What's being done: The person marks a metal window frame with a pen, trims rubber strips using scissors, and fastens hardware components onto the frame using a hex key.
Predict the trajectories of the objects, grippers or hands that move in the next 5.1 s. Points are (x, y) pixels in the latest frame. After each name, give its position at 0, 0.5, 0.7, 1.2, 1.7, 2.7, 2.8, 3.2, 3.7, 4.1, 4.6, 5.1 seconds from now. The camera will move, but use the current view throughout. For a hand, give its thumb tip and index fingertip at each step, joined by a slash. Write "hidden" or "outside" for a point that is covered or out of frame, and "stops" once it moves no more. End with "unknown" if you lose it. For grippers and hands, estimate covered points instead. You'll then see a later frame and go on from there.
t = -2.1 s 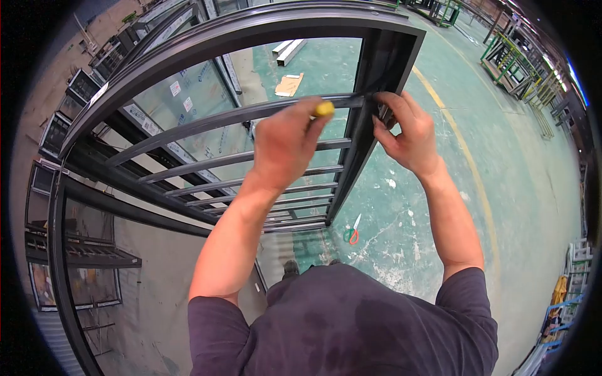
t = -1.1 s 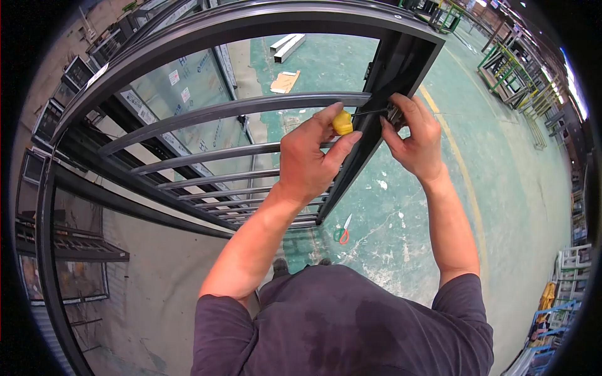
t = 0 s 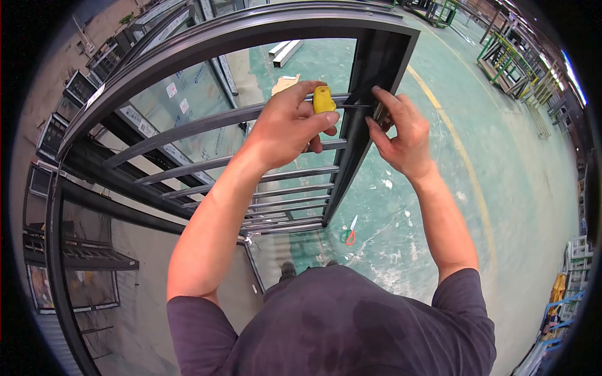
yellow-handled hex key: (325, 102) (324, 101) (324, 101) (324, 102) (326, 106) (328, 108) (326, 108) (325, 104) (311, 105) (327, 124) (355, 116) (309, 120)
black rubber seal strip: (374, 80) (374, 80) (374, 80) (374, 80) (374, 80) (374, 80) (374, 80) (374, 80) (374, 80) (374, 80) (384, 80) (307, 58)
left hand: (335, 117)/(325, 93) (337, 115)/(325, 90) (337, 113)/(325, 91) (339, 120)/(326, 93) (332, 121)/(324, 92) (331, 121)/(326, 98) (330, 120)/(324, 97) (336, 118)/(318, 100) (314, 115)/(308, 107) (348, 123)/(346, 108) (376, 112)/(369, 96) (316, 92)/(311, 77)
right hand: (375, 121)/(376, 93) (375, 119)/(379, 96) (375, 118)/(380, 96) (375, 119)/(379, 95) (386, 136)/(395, 106) (401, 183)/(403, 171) (400, 184)/(402, 172) (399, 188)/(401, 175) (394, 168)/(396, 152) (389, 157)/(389, 140) (395, 201)/(399, 189) (384, 236)/(385, 234)

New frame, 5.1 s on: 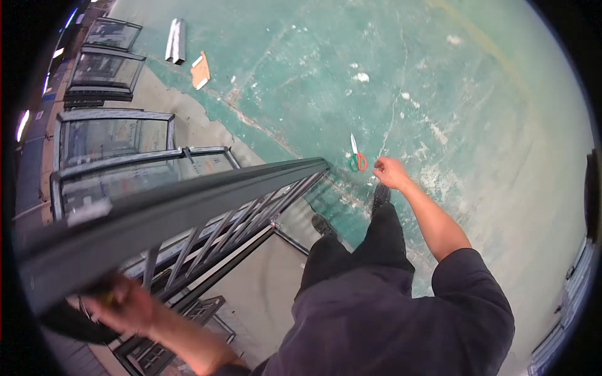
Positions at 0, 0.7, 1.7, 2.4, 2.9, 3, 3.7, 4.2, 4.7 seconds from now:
yellow-handled hex key: (110, 298) hidden (96, 284) (100, 279) (99, 287) (98, 287) (104, 291) (97, 301) (87, 303)
scissors with green and orange handles: (357, 156) (355, 152) (304, 244) (180, 335) (147, 332) (143, 327) (148, 327) (87, 250) (105, 234)
black rubber seal strip: (71, 324) hidden (64, 271) (64, 274) (61, 282) (60, 282) (65, 286) (58, 291) (49, 289)
left hand: (87, 300)/(78, 280) (106, 225)/(97, 212) (85, 279)/(86, 270) (90, 283)/(88, 266) (89, 294)/(92, 279) (89, 294)/(92, 280) (92, 294)/(94, 280) (78, 297)/(77, 286) (72, 292)/(68, 293)
right hand: (373, 173)/(375, 167) (356, 165)/(359, 156) (318, 283)/(328, 245) (216, 374)/(210, 359) outside/(182, 360) outside/(178, 354) (196, 371)/(171, 372) (126, 296)/(94, 253) (118, 266)/(99, 245)

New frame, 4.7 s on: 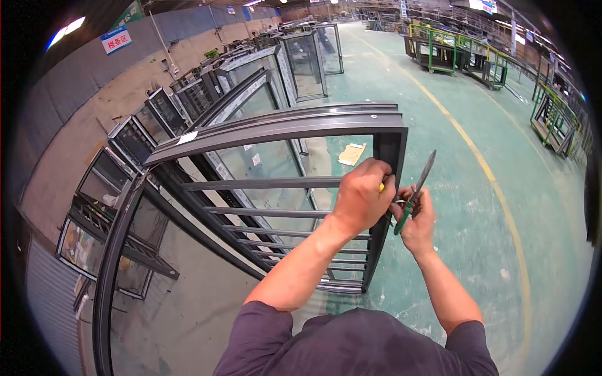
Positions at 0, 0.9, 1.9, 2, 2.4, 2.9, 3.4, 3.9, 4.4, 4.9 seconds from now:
yellow-handled hex key: (382, 188) (380, 188) (393, 203) (393, 200) (387, 200) (382, 198) (383, 201) (380, 202) (377, 203) (382, 204)
scissors with green and orange handles: (414, 197) (409, 200) (417, 190) (418, 187) (412, 197) (410, 197) (411, 200) (401, 211) (409, 205) (406, 205)
left hand: (390, 176)/(387, 171) (391, 180)/(390, 174) (402, 192)/(395, 158) (402, 188)/(395, 154) (398, 191)/(397, 167) (398, 191)/(396, 159) (391, 191)/(395, 162) (390, 188)/(394, 157) (392, 195)/(396, 166) (390, 184)/(396, 158)
right hand: (392, 205)/(406, 194) (389, 207)/(403, 198) (391, 209)/(405, 205) (392, 208)/(406, 205) (393, 213)/(406, 212) stops

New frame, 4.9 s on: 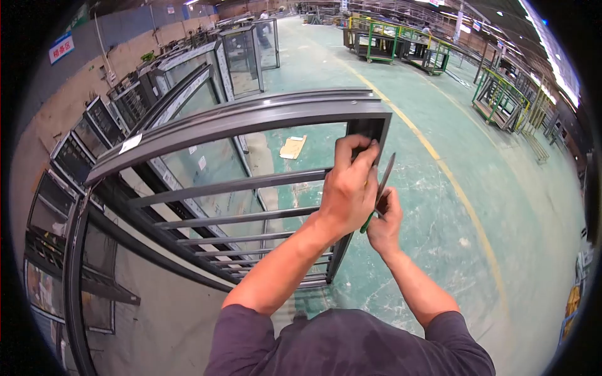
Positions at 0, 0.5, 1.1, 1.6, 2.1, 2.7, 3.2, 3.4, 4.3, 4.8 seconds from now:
yellow-handled hex key: (362, 195) (367, 195) (364, 183) (366, 192) (364, 192) (357, 206) (350, 211) (351, 207) (364, 203) (337, 258)
scissors with green and orange handles: (379, 193) (389, 192) (385, 189) (387, 193) (385, 195) (383, 199) (383, 202) (382, 201) (390, 192) (398, 237)
black rubber seal strip: (375, 138) (374, 140) (375, 136) (376, 138) (372, 141) (370, 149) (370, 148) (370, 148) (377, 141) (370, 152)
left hand: (370, 173)/(375, 146) (374, 185)/(371, 150) (373, 174)/(374, 144) (374, 181)/(374, 149) (372, 178)/(371, 150) (368, 193)/(370, 166) (365, 199)/(362, 165) (365, 195)/(353, 158) (377, 189)/(367, 148) (337, 233)/(339, 227)
right hand: (364, 204)/(375, 198) (363, 205)/(375, 201) (364, 204)/(374, 197) (363, 208)/(373, 198) (363, 209)/(375, 203) (363, 211)/(371, 200) (357, 210)/(369, 194) (357, 210)/(370, 194) (362, 210)/(372, 199) (363, 243)/(378, 225)

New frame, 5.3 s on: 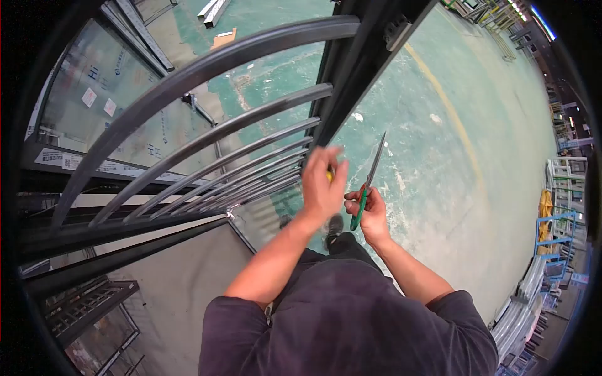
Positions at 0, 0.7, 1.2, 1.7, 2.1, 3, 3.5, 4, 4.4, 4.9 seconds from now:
yellow-handled hex key: (329, 175) (367, 135) (372, 127) (377, 118) (385, 104) (383, 117) (318, 210) (319, 217) (311, 191) (301, 190)
scissors with green and orange handles: (367, 186) (386, 192) (385, 193) (386, 192) (385, 191) (375, 193) (369, 197) (350, 200) (336, 193) (334, 193)
left hand: (345, 161)/(339, 150) (370, 86)/(375, 74) (376, 83)/(380, 78) (373, 72)/(381, 68) (380, 57)/(384, 52) (391, 100)/(385, 55) (314, 196)/(316, 192) (312, 206)/(314, 205) (309, 182)/(310, 183) (305, 188)/(302, 186)
right hand: (348, 203)/(358, 195) (379, 211)/(386, 200) (379, 212)/(387, 201) (378, 211)/(387, 200) (379, 209)/(388, 199) (371, 211)/(377, 201) (365, 213)/(369, 207) (352, 207)/(354, 203) (340, 199)/(341, 193) (327, 188)/(328, 183)

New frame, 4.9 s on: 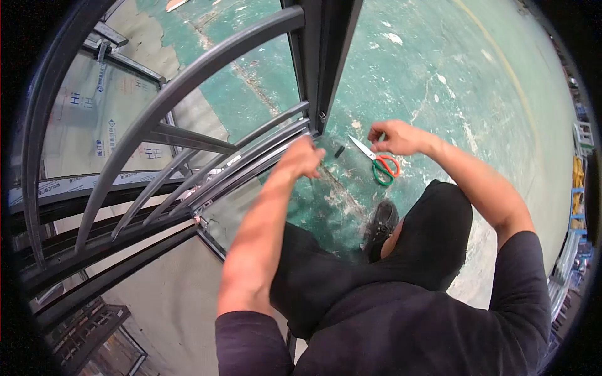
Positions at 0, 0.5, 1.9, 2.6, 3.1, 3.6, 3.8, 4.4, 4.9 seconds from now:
yellow-handled hex key: (312, 160) (289, 160) (292, 131) (296, 129) (292, 135) (294, 133) (296, 135) (294, 132) (294, 128)
left hand: (320, 154)/(314, 152) (290, 145)/(290, 141) (291, 122)/(293, 117) (300, 122)/(301, 118) (293, 125)/(297, 125) (297, 125)/(300, 125) (297, 127)/(301, 126) (299, 126)/(301, 126) (301, 128)/(296, 129)
right hand: (373, 150)/(373, 140) (385, 208)/(382, 190) (409, 193)/(407, 174) (415, 191)/(411, 172) (415, 191)/(414, 173) (415, 189)/(413, 170) (416, 188)/(413, 172) (415, 186)/(412, 167) (409, 183)/(406, 167)

